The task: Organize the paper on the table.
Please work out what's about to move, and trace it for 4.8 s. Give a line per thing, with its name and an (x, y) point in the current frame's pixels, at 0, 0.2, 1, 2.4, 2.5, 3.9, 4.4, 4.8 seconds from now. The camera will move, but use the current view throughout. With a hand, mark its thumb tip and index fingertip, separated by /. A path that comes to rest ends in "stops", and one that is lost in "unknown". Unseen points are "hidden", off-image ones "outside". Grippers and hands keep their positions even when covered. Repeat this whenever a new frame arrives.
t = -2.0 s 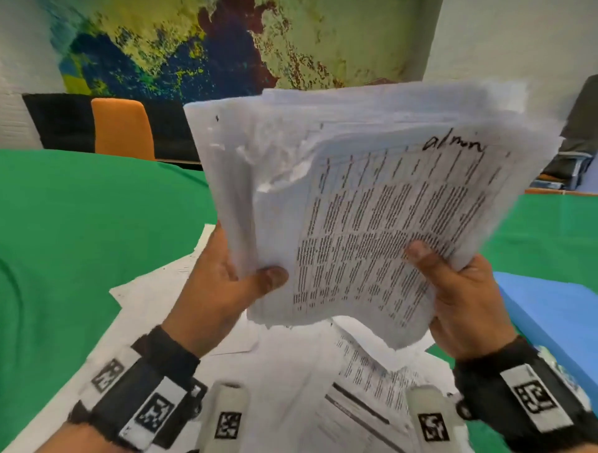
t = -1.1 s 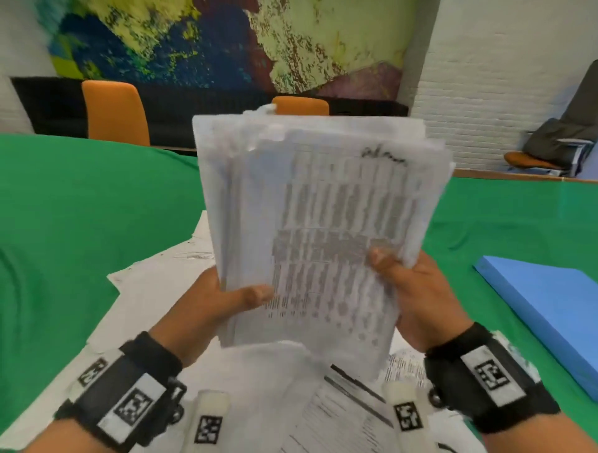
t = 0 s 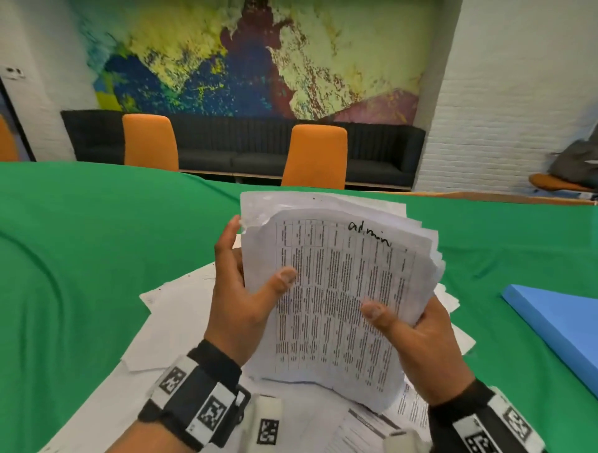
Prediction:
thick paper stack labeled admin: (336, 299) (335, 312) (427, 318) (430, 338) (429, 339) (457, 278) (338, 355) (360, 335)
printed sheets labeled Task List: (178, 322) (178, 322) (178, 322) (238, 356) (207, 319) (275, 374) (231, 332) (241, 337)
left hand: (290, 277)/(244, 226) (293, 293)/(265, 258) (245, 307)/(244, 288) (225, 346)/(210, 373) (196, 302)/(190, 326) (203, 376)/(218, 357) (240, 349)/(246, 342) (240, 342)/(257, 333)
right hand: (367, 315)/(369, 279) (360, 339)/(357, 318) (438, 339)/(444, 336) (453, 362)/(445, 356) (452, 364)/(445, 357) (478, 309)/(453, 294) (376, 372)/(358, 353) (396, 350)/(376, 328)

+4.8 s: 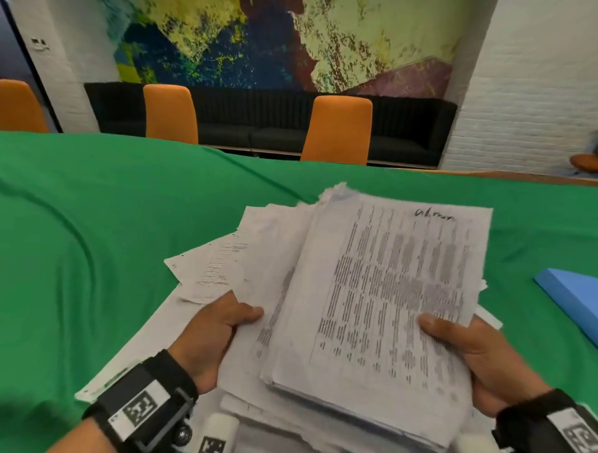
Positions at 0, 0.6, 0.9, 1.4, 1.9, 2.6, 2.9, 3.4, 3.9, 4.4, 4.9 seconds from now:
thick paper stack labeled admin: (383, 308) (378, 267) (394, 248) (394, 295) (394, 289) (398, 291) (397, 299) (462, 300) (452, 334) (449, 332) (514, 255)
small bundle of printed table sheets: (217, 268) (217, 268) (217, 268) (217, 268) (217, 268) (217, 268) (217, 268) (217, 268) (217, 268) (311, 266) (321, 375)
left hand: (261, 309)/(278, 301) (312, 294)/(315, 263) (333, 245)/(312, 213) (347, 278)/(310, 219) (348, 264)/(320, 226) (343, 217)/(311, 129) (328, 234)/(288, 175) (257, 324)/(265, 286) (274, 305)/(286, 283) (279, 264)/(291, 268) (259, 361)/(243, 341)
right hand: (422, 325)/(401, 303) (427, 275)/(416, 259) (444, 276)/(448, 243) (434, 315)/(428, 298) (427, 310)/(420, 301) (429, 318)/(414, 300) (433, 309)/(426, 296) (496, 301)/(488, 292) (484, 343)/(476, 340) (483, 340)/(476, 335) (577, 265)/(560, 260)

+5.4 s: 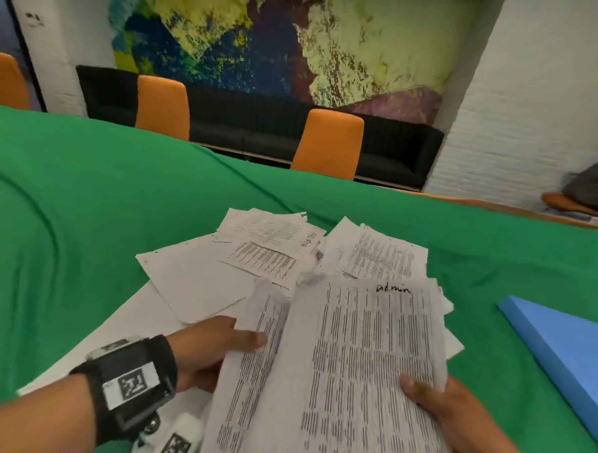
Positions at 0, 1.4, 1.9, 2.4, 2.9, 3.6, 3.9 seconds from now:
thick paper stack labeled admin: (360, 369) (397, 346) (396, 347) (395, 347) (394, 348) (396, 350) (397, 344)
sheet labeled ① ADMIN: (278, 234) (278, 234) (278, 234) (274, 254) (268, 285) (254, 277) (246, 271)
single printed table sheet: (262, 259) (262, 259) (262, 259) (268, 286) (276, 325) (303, 355) (303, 355)
left hand: (270, 341)/(269, 351) (225, 306)/(221, 273) unknown
right hand: (411, 392)/(388, 382) (423, 357)/(417, 354) unknown

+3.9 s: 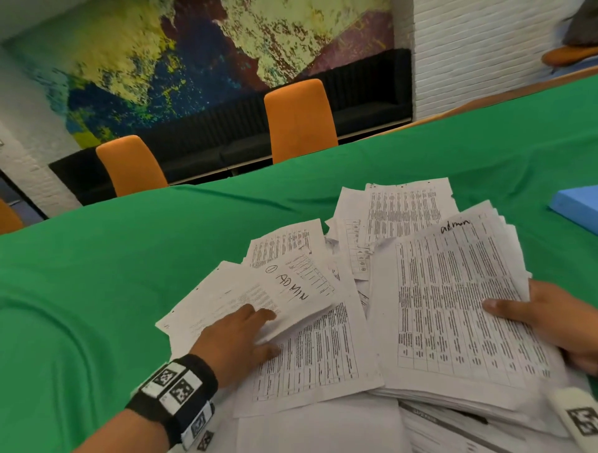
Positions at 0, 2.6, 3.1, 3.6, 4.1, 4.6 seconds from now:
thick paper stack labeled admin: (453, 308) hidden hidden (507, 233) (493, 251) (370, 322)
sheet labeled ① ADMIN: (262, 299) (243, 253) (273, 274) (308, 333) (318, 339) (258, 293)
left hand: (282, 342)/(280, 311) (173, 251)/(191, 221) (311, 306)/(330, 289) (279, 266)/(285, 266) (289, 306)/(276, 300) (300, 310)/(314, 294)

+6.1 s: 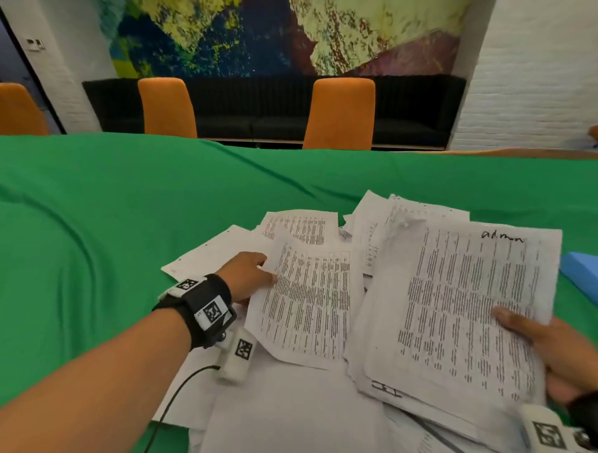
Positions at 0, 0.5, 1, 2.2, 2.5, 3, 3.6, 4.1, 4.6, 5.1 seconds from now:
thick paper stack labeled admin: (458, 313) (440, 280) (445, 333) (445, 337) (447, 337) (447, 336) (444, 336) (439, 331) (514, 257) (367, 348)
single printed table sheet: (306, 299) (320, 320) hidden hidden hidden hidden hidden hidden hidden hidden
fanned bunch of printed sheets: (299, 226) (299, 226) (299, 226) (306, 245) (308, 247) (303, 258) (307, 253) (302, 81) (320, 329) (287, 284)
left hand: (281, 273)/(276, 277) (340, 255)/(352, 254) (282, 301)/(271, 261) (276, 264)/(266, 261) (271, 269)/(264, 264) (263, 214)/(232, 203) (277, 237)/(268, 230) (252, 112)/(246, 94) (275, 303)/(273, 291) (287, 298)/(299, 308)
right hand: (495, 315)/(482, 300) (477, 285)/(454, 262) (480, 333)/(473, 323) (480, 335)/(475, 323) (481, 335)/(477, 321) (481, 336)/(476, 323) (477, 335)/(473, 324) (478, 336)/(477, 322) (570, 253)/(559, 231) (410, 340)/(400, 324)

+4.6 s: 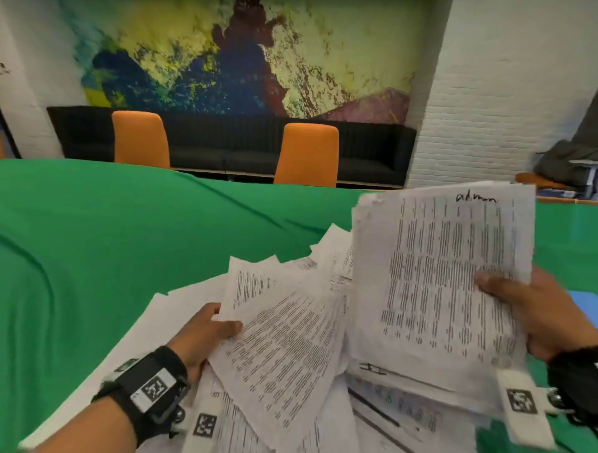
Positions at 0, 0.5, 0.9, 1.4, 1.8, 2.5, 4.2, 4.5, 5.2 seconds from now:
thick paper stack labeled admin: (439, 280) (327, 366) (344, 359) (332, 330) (330, 313) (325, 318) hidden hidden (313, 293)
fanned bunch of printed sheets: (285, 350) (255, 309) (254, 337) (247, 324) hidden hidden hidden hidden hidden
left hand: (244, 327)/(242, 316) (255, 322)/(266, 332) (255, 329)/(263, 329) (252, 293)/(269, 316) (270, 314)/(271, 268) (269, 269)/(241, 224) unknown
right hand: (475, 276)/(468, 259) (363, 356)/(356, 342) (379, 350)/(372, 333) (366, 317)/(358, 304) (367, 309)/(363, 284) (370, 305)/(373, 277) unknown

